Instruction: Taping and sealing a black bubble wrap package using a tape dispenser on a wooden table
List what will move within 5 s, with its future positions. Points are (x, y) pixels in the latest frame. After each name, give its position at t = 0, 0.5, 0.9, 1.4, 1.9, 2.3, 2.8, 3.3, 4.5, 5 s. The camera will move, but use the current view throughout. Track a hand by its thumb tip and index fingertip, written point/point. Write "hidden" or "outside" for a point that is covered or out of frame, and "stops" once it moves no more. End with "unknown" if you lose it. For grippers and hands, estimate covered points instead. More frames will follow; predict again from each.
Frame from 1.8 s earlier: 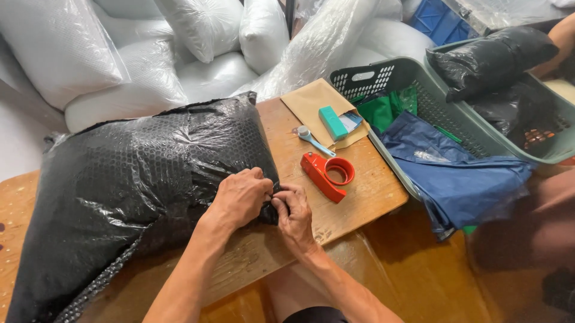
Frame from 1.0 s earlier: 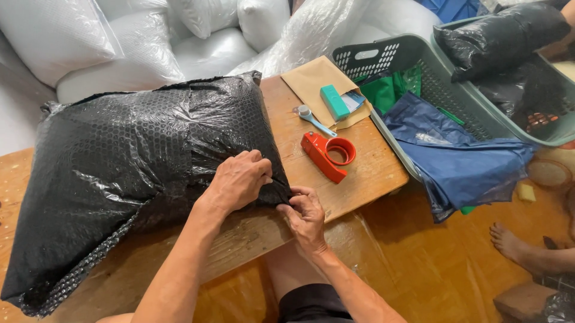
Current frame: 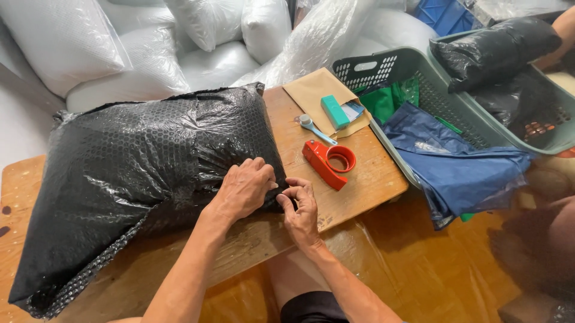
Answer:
black bubble wrap package: (151, 172) (151, 176) (146, 171) (166, 157) (173, 153) (205, 145) (207, 145) (146, 168) (135, 183) (143, 182)
left hand: (272, 183)/(266, 182) (274, 189)/(269, 164) (267, 186)/(267, 181) (268, 187)/(263, 185) (265, 182)/(264, 188) (269, 184)/(266, 181) (263, 186)/(258, 183) (266, 189)/(260, 186) (268, 181)/(266, 170) (268, 182)/(267, 169)
right hand: (278, 194)/(282, 196) (277, 188)/(279, 194) (274, 191)/(275, 196) (273, 192)/(275, 195) (271, 193)/(273, 195) (278, 194)/(280, 194) (393, 213)/(389, 213) (397, 203)/(406, 208) (279, 191)/(298, 176) (268, 190)/(291, 178)

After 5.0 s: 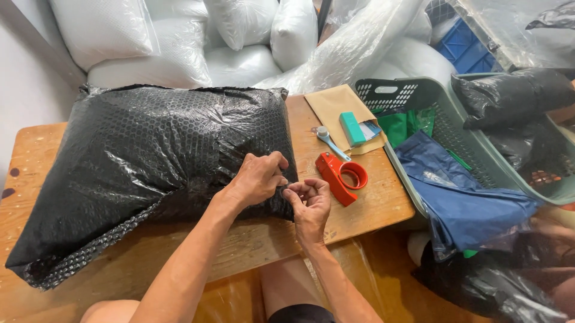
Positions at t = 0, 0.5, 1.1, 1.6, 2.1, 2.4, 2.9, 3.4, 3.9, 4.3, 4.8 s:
black bubble wrap package: (166, 163) (165, 165) (166, 163) (169, 165) (170, 161) (170, 159) (171, 159) (181, 166) (172, 172) (174, 178) (169, 175)
left hand: (282, 181)/(283, 168) (281, 180)/(285, 167) (277, 189)/(283, 170) (277, 185)/(282, 172) (274, 183)/(277, 183) (270, 182)/(279, 182) (212, 161)/(202, 150) (98, 250)/(71, 240) (88, 292)/(96, 294) (121, 281)/(83, 277) (136, 272)/(90, 263)
right hand: (283, 189)/(306, 180) (281, 190)/(315, 173) (285, 185)/(316, 173) (285, 175)/(295, 174) (283, 183)/(292, 177) (277, 195)/(295, 174) (278, 188)/(288, 163) (228, 220)/(241, 190) (119, 302)/(132, 294) (122, 314)/(139, 310) (116, 317)/(120, 315)

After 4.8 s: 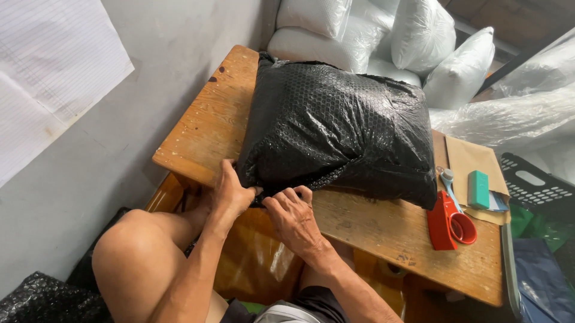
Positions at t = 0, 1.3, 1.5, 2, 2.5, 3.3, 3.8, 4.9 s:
left hand: (259, 189)/(234, 164) (269, 207)/(232, 191) (260, 214)/(242, 194) (258, 211)/(237, 194) (245, 189)/(235, 187) (239, 197)/(239, 189) (250, 187)/(244, 187) (247, 192)/(245, 188)
right hand: (264, 204)/(264, 205) (274, 217)/(261, 204) (265, 216)/(255, 205) (269, 209)/(261, 198) (272, 199)/(266, 197) (258, 199)/(261, 199) (246, 171)/(252, 173) (254, 192)/(257, 187)

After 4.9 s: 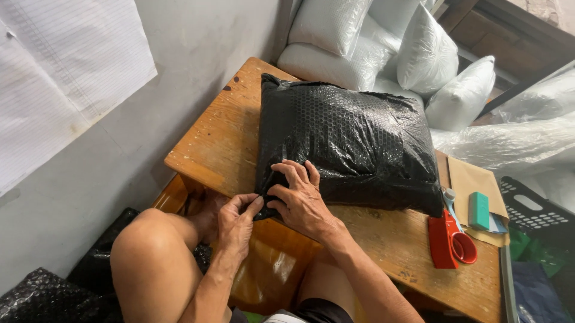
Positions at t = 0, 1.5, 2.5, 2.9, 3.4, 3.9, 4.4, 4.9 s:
left hand: (262, 204)/(260, 200) (268, 225)/(253, 210) (275, 227)/(276, 217) (273, 228)/(274, 222) (276, 224)/(272, 224) (283, 215)/(275, 215) (279, 212)/(268, 213) (275, 213)/(271, 216)
right hand: (271, 204)/(274, 199) (290, 233)/(293, 224) (289, 220)/(282, 213) (284, 215)/(281, 209) (288, 223)/(287, 219) (298, 194)/(297, 200) (299, 196)/(297, 206) (283, 198)/(288, 196)

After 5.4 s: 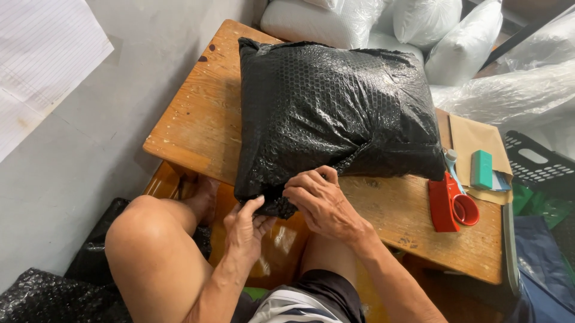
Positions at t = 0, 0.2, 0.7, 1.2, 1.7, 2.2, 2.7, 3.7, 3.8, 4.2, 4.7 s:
left hand: (263, 194)/(258, 198) (267, 198)/(260, 204) (243, 197)/(235, 199) (254, 195)/(256, 181) (255, 188)/(245, 174) (254, 176)/(241, 169) (250, 181)/(250, 174) (253, 174)/(254, 164) (253, 173)/(254, 163) (256, 174)/(255, 163) (260, 175)/(260, 163)
right hand: (286, 201)/(285, 196) (277, 230)/(280, 206) (267, 217)/(273, 210) (255, 182)/(264, 183) (259, 175)/(267, 172) (258, 171)/(266, 172) (258, 166)/(267, 167) (265, 164)/(287, 124) (267, 164)/(289, 123) (315, 159)/(323, 138) (321, 159)/(322, 159)

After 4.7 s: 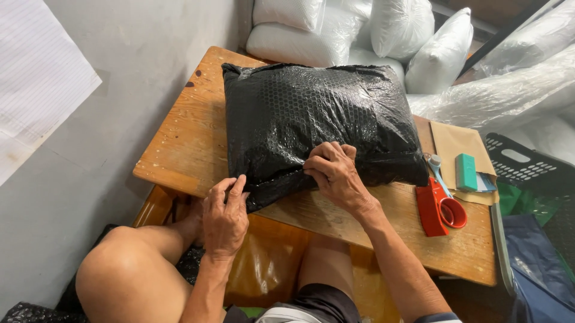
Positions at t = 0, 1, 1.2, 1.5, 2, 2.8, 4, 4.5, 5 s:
left hand: (246, 189)/(245, 178) (244, 188)/(243, 191) (245, 186)/(241, 188) (242, 188)/(233, 186) (243, 192)/(239, 191) (241, 186)/(231, 183) (244, 188)/(231, 187) (242, 188)/(235, 190) (236, 188)/(239, 185)
right hand: (303, 169)/(304, 169) (254, 195)/(265, 183) (252, 184)/(265, 180) (251, 183)/(263, 179) (252, 188)/(257, 181) (247, 186)/(251, 185) (246, 182)/(252, 176) (246, 181)/(252, 177) (241, 181)/(250, 175)

